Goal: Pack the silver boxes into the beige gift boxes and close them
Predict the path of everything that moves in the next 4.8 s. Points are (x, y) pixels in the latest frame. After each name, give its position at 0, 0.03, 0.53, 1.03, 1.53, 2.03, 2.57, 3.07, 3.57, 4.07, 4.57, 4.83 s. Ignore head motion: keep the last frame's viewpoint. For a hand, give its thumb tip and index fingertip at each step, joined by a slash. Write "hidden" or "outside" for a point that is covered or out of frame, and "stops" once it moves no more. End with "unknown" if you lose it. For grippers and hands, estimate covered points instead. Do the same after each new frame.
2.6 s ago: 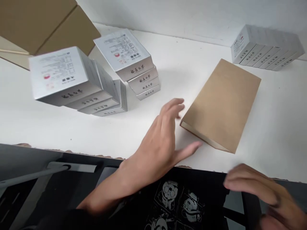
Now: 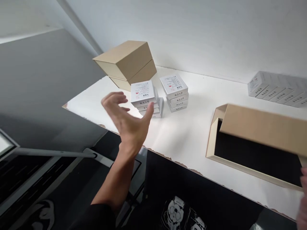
beige gift box: (258, 150) (258, 151) (258, 151) (258, 151) (272, 148) (272, 150) (269, 157) (265, 157) (262, 157) (267, 157) (268, 154) (267, 154)
silver box: (143, 93) (143, 93) (142, 90) (201, 100) (231, 143) (228, 149) (228, 149) (228, 149) (228, 149) (228, 149) hidden hidden
silver box: (148, 106) (148, 106) (148, 106) (148, 106) (148, 106) (148, 106) (148, 106) (150, 92) (123, 102) (251, 143) (231, 148) (233, 149)
left hand: (152, 106)/(130, 98) (153, 106)/(129, 96) (152, 101)/(129, 90) (213, 126)/(210, 112) (248, 160)/(238, 148) (180, 105)/(170, 91) (157, 105)/(138, 97) (161, 102)/(141, 91) (116, 95)/(122, 90) (262, 147)/(268, 136) (257, 170)/(247, 153) (233, 173)/(243, 155)

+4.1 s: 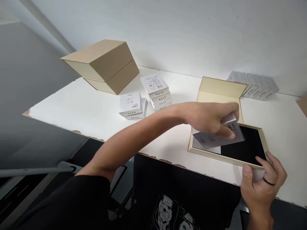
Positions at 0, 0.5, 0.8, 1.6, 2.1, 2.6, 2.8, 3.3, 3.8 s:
beige gift box: (231, 142) (231, 140) (231, 140) (230, 142) (229, 142) (230, 141) (229, 140) (228, 137) (229, 136)
silver box: (218, 131) (208, 139) stops
silver box: (130, 103) (130, 103) (130, 103) (131, 102) (137, 122) (216, 140) (239, 146) (240, 147) (248, 151)
left hand: (229, 134)/(235, 125) (230, 156)/(224, 143) (212, 162)/(221, 145) (142, 109)/(118, 99) (115, 99)/(125, 101) unknown
right hand: (242, 164)/(256, 156) (242, 164)/(256, 157) (242, 164)/(255, 157) (243, 165)/(259, 155) (243, 164)/(258, 155) (242, 164)/(255, 156) (243, 165)/(256, 157) (245, 165)/(263, 156) (246, 164)/(260, 157)

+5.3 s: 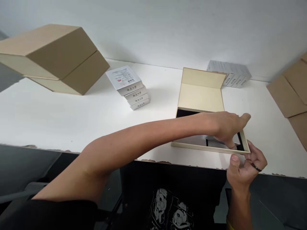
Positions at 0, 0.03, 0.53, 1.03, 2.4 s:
silver box: (221, 136) (221, 136) (228, 138) (223, 137) hidden
left hand: (235, 148)/(244, 125) (237, 149)/(244, 127) (218, 156)/(223, 124) (214, 89)/(206, 81) (174, 151)/(186, 104)
right hand: (226, 154)/(250, 145) (227, 155)/(251, 146) (224, 155)/(248, 145) (225, 154)/(249, 145) outside/(273, 169)

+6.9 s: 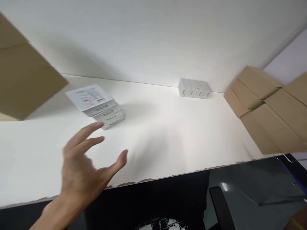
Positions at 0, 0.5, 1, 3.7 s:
beige gift box: (298, 91) (298, 91) (255, 112) (189, 139)
silver box: (90, 99) (90, 99) (90, 99) (95, 111)

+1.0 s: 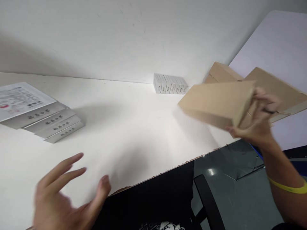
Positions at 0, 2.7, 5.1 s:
beige gift box: (218, 104) (168, 138) (169, 140)
silver box: (25, 103) (13, 122) (143, 149)
silver box: (50, 121) hidden (74, 118)
left hand: (115, 175)/(102, 155) outside/(2, 98) (62, 105)/(53, 110)
right hand: (229, 121)/(256, 93) (207, 160)/(197, 155) (176, 159)/(191, 145)

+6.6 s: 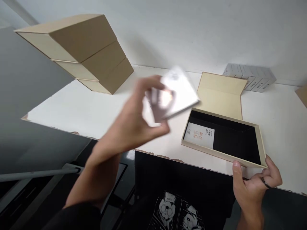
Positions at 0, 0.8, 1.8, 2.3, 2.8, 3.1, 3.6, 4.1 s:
silver box: (174, 94) (206, 132) (201, 136) stops
silver box: (154, 93) (154, 93) (156, 92) (142, 81) (242, 146) (234, 148) (232, 145) (232, 145)
silver box: (154, 103) (154, 103) (154, 103) (154, 103) (154, 103) (154, 103) (152, 97) (151, 94)
left hand: (162, 120)/(165, 96) (204, 154)/(218, 136) (167, 103)/(149, 90) (149, 85)/(130, 77) (253, 155)/(261, 137) (260, 170)/(251, 151) (183, 93)/(175, 82) (156, 99)/(141, 86)
right hand: (228, 162)/(267, 158) (225, 162)/(263, 159) (224, 159)/(264, 157) stops

